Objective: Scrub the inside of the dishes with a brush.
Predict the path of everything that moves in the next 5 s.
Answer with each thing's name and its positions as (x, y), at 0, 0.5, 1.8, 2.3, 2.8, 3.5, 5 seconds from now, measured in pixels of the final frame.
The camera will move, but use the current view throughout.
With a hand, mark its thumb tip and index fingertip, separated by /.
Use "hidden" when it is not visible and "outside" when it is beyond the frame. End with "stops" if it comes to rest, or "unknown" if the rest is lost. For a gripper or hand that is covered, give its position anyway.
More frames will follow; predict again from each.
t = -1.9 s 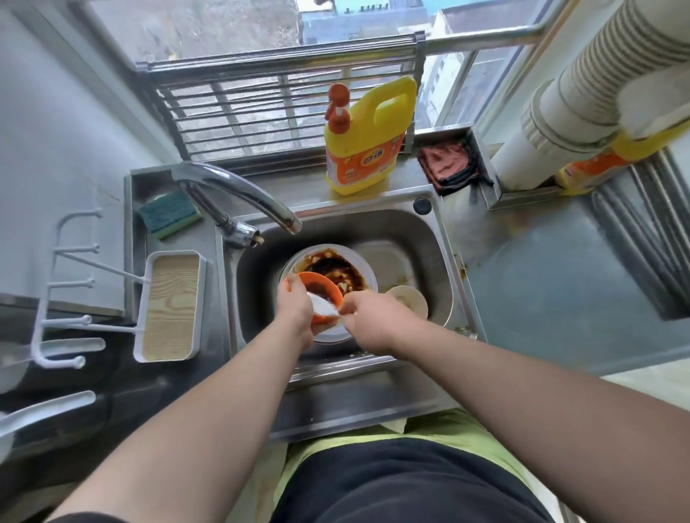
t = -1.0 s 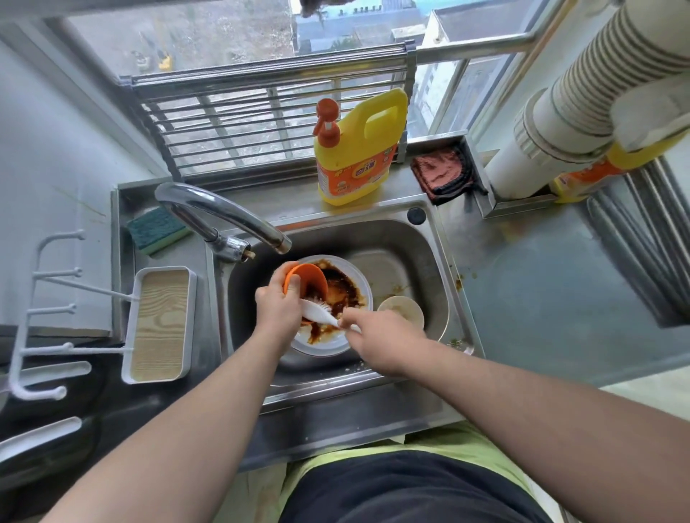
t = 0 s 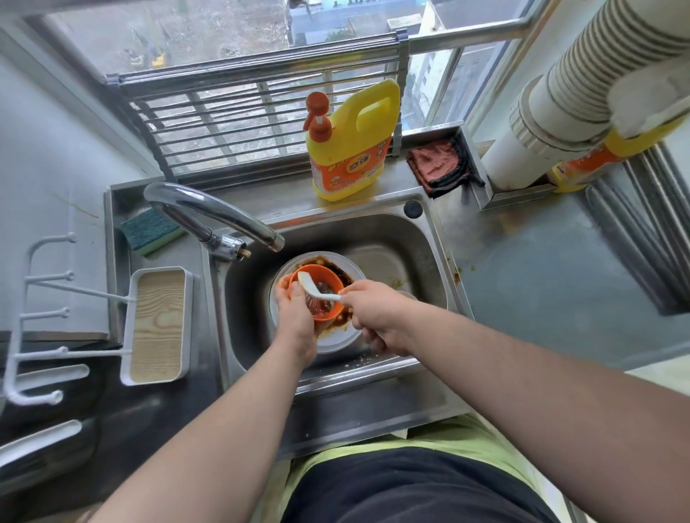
small orange bowl: (317, 292) (316, 292) (403, 310) stops
white dish brush: (320, 293) (359, 307) (372, 271) (344, 264) (350, 259) (300, 299) (306, 301)
sauce-stained white bowl: (321, 303) (321, 303) (321, 303) (322, 298) (329, 305) (319, 298) (309, 318)
left hand: (294, 282)/(289, 276) (322, 303)/(314, 273) (285, 315)/(270, 295) (280, 323)/(274, 311) (291, 318)/(295, 307) (277, 315)/(294, 304) (258, 294)/(266, 289)
right hand: (349, 295)/(337, 297) (385, 312)/(374, 310) (393, 299)/(394, 305) (357, 289)/(355, 290) (362, 289)/(361, 292) (341, 317)/(313, 303) (330, 310)/(318, 308)

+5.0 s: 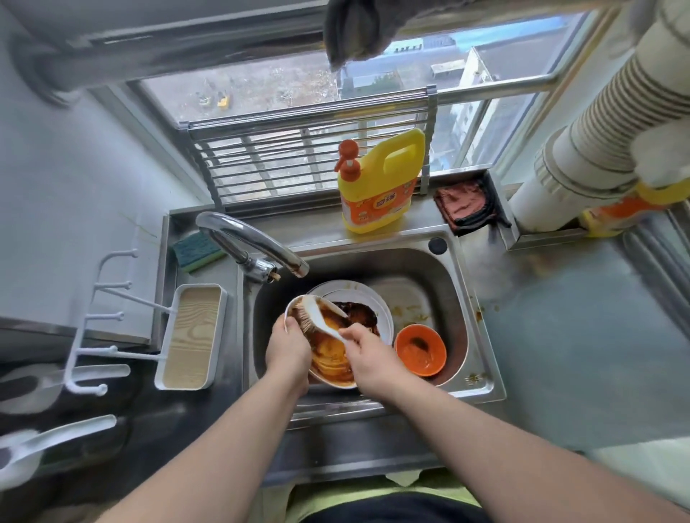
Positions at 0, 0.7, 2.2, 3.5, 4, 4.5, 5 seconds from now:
white dish brush: (326, 326) (354, 330) (329, 293) (318, 325) (322, 307) (339, 348) (361, 310)
sauce-stained white bowl: (327, 343) (314, 334) (332, 330) (330, 321) (330, 322) (305, 311) (312, 320)
left hand: (283, 316)/(291, 312) (272, 308)/(282, 307) (293, 306)/(307, 307) (287, 309)/(298, 306) (295, 315)/(292, 308) (277, 304)/(268, 287) (283, 313)/(278, 295)
right hand: (347, 337)/(336, 334) (377, 342)/(369, 343) (356, 321)/(345, 310) (343, 338)/(334, 337) (342, 320)/(334, 318) (365, 365)/(354, 362) (383, 326)/(380, 316)

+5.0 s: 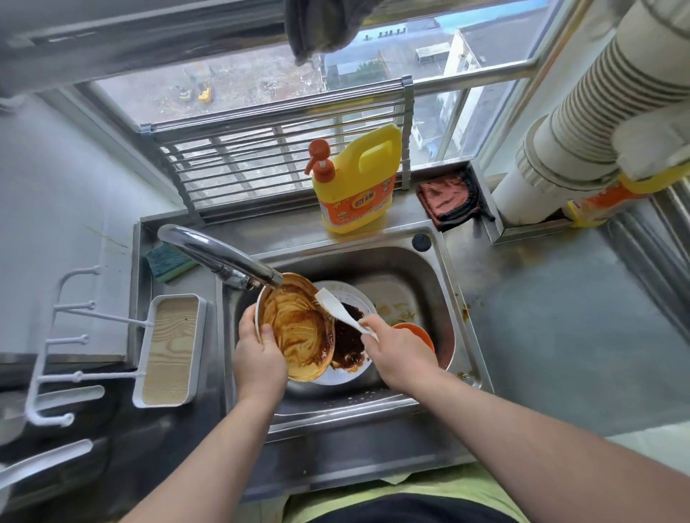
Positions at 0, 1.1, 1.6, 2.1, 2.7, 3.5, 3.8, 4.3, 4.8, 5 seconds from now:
white dish brush: (344, 315) (504, 247) (352, 321) (350, 301) (302, 342) (330, 365) (352, 330) (344, 324) (293, 347) (336, 328)
sauce-stained white bowl: (295, 327) (475, 295) stops
sauce-stained white bowl: (345, 333) (345, 333) (345, 333) (332, 329) (306, 335) (296, 345) (300, 348) (301, 363) (297, 360) (288, 364)
left hand: (263, 323)/(257, 304) (401, 289)/(395, 287) (285, 356)/(281, 340) (303, 346)/(302, 339) (273, 340)/(288, 333) (273, 338)/(286, 331) (273, 344)/(286, 341) (283, 348)/(291, 341) (271, 328)/(285, 333) (268, 334)/(273, 328)
right hand: (366, 331)/(363, 320) (535, 278)/(541, 280) (380, 344)/(372, 339) (376, 333)/(366, 328) (342, 357)/(326, 351) (364, 384)/(356, 384) (380, 349)/(371, 346) (372, 338)/(359, 333) (318, 352)/(310, 355) (362, 340)/(351, 342)

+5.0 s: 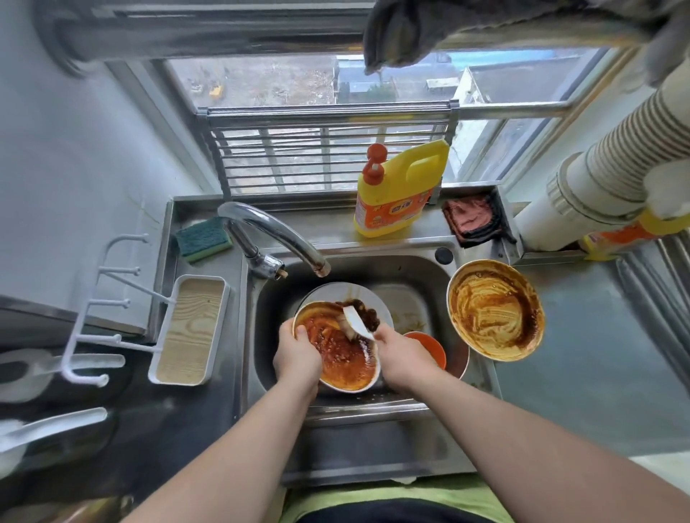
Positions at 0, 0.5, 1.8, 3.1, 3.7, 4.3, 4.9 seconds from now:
white dish brush: (360, 326) (366, 317) (366, 344) (364, 332) (357, 325) (394, 316) (524, 289)
sauce-stained white bowl: (336, 347) (332, 330) (319, 323) (316, 323) (332, 330) (325, 331) (480, 321)
left hand: (292, 324)/(295, 320) (290, 312)/(291, 308) (279, 307)/(290, 307) (279, 303)/(281, 297) (303, 300)/(296, 290) (292, 307)/(293, 300) (433, 299)/(435, 297)
right hand: (385, 340)/(372, 341) (389, 337)/(378, 336) (391, 366)/(383, 365) (389, 349)/(379, 350) (377, 347)/(369, 347) (405, 337)/(408, 336) (537, 327)/(542, 327)

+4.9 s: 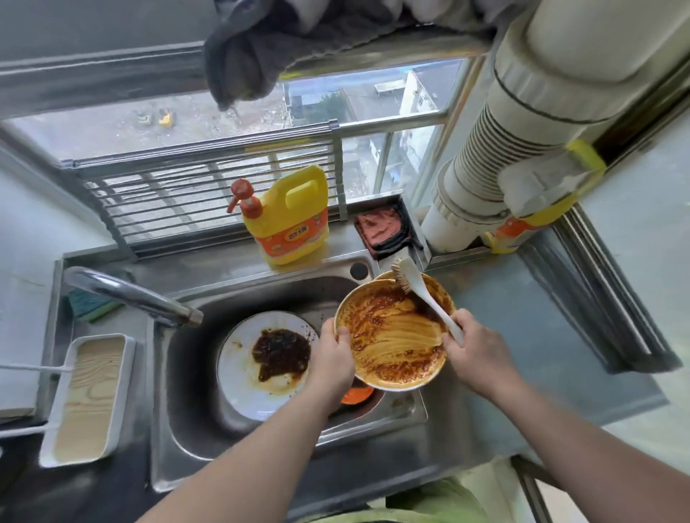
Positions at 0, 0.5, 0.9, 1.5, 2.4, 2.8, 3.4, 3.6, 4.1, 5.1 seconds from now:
white dish brush: (427, 297) (343, 305) (287, 346) (290, 346) (270, 363) (272, 350) (279, 386) (227, 377) (237, 372) (218, 400)
sauce-stained white bowl: (392, 334) (411, 317) stops
shallow white plate: (271, 364) (271, 364) (266, 362) (259, 365) (233, 380) (257, 379) (250, 372) (271, 376) (265, 388) (237, 362)
left hand: (340, 322)/(345, 318) (267, 363)/(261, 348) (219, 388)/(225, 372) (217, 354)/(229, 355) (191, 370)/(189, 355) (204, 376)/(220, 369) (192, 373)/(206, 371) (206, 377)/(227, 371) (213, 381)/(230, 373) (173, 361)/(193, 356)
right hand: (443, 333)/(446, 332) (368, 342)/(375, 347) (315, 371)/(304, 359) (312, 373)/(308, 372) (292, 378)/(282, 373) (308, 379)/(288, 368) (319, 408)/(301, 397) (261, 393)/(248, 386) (266, 383)/(257, 382) (251, 422)/(242, 412)

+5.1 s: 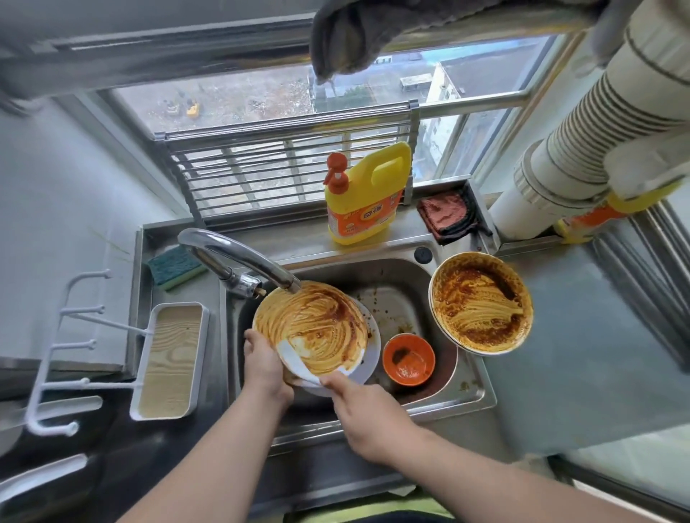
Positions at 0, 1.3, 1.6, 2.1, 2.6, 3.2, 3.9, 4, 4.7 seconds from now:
white dish brush: (301, 368) (317, 366) (361, 324) (352, 348) (326, 374) (351, 318) (517, 275) (518, 275) (344, 322)
shallow white plate: (310, 335) (314, 338) (323, 339) (315, 335) (307, 341) (321, 341) (477, 303) (477, 303) (485, 303)
left hand: (250, 330)/(263, 328) (268, 335)/(280, 330) (276, 335)/(286, 330) (266, 330)/(278, 326) (261, 339)/(273, 334) (264, 342)/(280, 340) (442, 306)/(427, 303) (431, 301)/(420, 300) (282, 369)/(285, 357)
right hand: (334, 390)/(322, 381) (352, 395)/(340, 379) (392, 354)/(378, 342) (385, 371)/(371, 362) (366, 392)/(352, 386) (367, 336)/(379, 337) (541, 308)/(551, 311) (539, 304)/(552, 310) (374, 347)/(369, 342)

